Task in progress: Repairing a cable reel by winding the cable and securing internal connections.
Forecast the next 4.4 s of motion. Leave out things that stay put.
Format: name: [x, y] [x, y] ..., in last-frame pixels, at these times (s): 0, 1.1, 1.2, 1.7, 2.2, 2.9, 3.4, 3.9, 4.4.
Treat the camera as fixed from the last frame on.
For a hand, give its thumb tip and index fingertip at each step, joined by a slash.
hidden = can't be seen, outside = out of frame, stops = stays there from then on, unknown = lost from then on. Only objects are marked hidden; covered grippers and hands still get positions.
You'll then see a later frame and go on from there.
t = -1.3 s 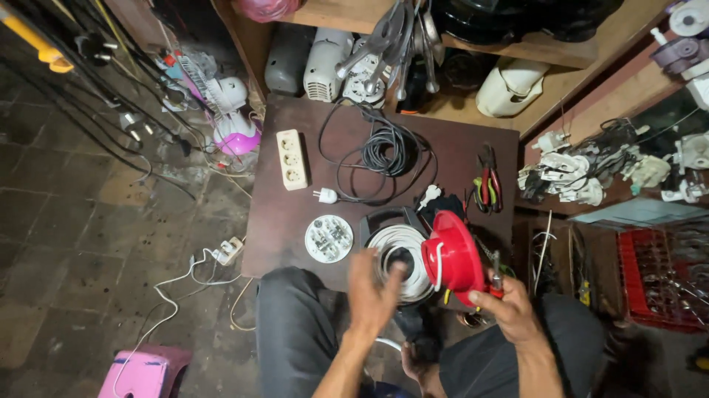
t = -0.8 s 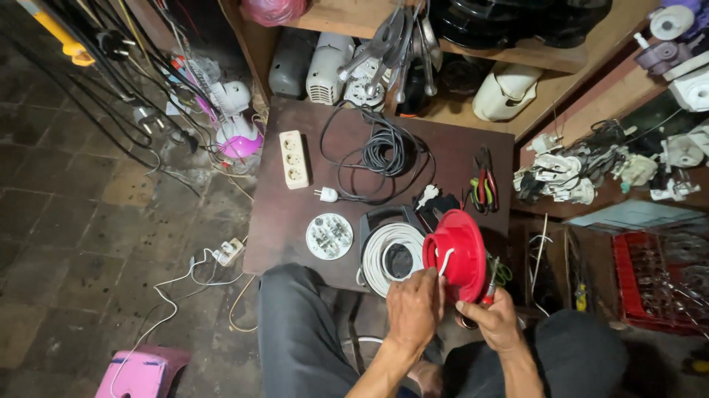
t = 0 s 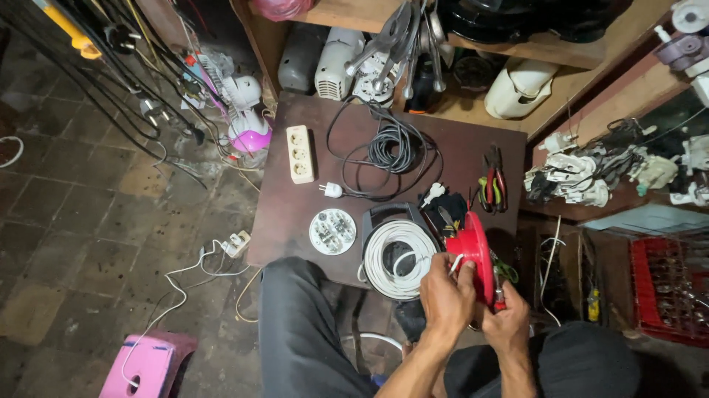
red plastic reel spool: [473, 256] [459, 243] [479, 240] [475, 211] [465, 201] [474, 190] [460, 190] [462, 204] [466, 201]
black reel housing with coiled white cable: [400, 254] [403, 249] [404, 251] [405, 250] [405, 253] [401, 256] [394, 274] [390, 275] [384, 257]
small red-handled screwdriver: [497, 286] [485, 268] [501, 263] [478, 228] [453, 222] [477, 206] [465, 211] [469, 231] [454, 257]
left hand: [467, 267]/[456, 265] [420, 266]/[422, 285] [406, 273]/[409, 284] [386, 265]/[391, 261] [362, 276]/[360, 272] [380, 272]/[369, 262] [361, 283]/[360, 258] [356, 282]/[358, 259] [355, 275]/[353, 256]
right hand: [476, 303]/[483, 291] [464, 276]/[471, 278] [480, 269]/[484, 274] [470, 243]/[481, 227] [447, 241]/[464, 215] [461, 221]/[479, 205] [453, 226]/[466, 207] [454, 246]/[474, 217] [448, 284]/[444, 273]

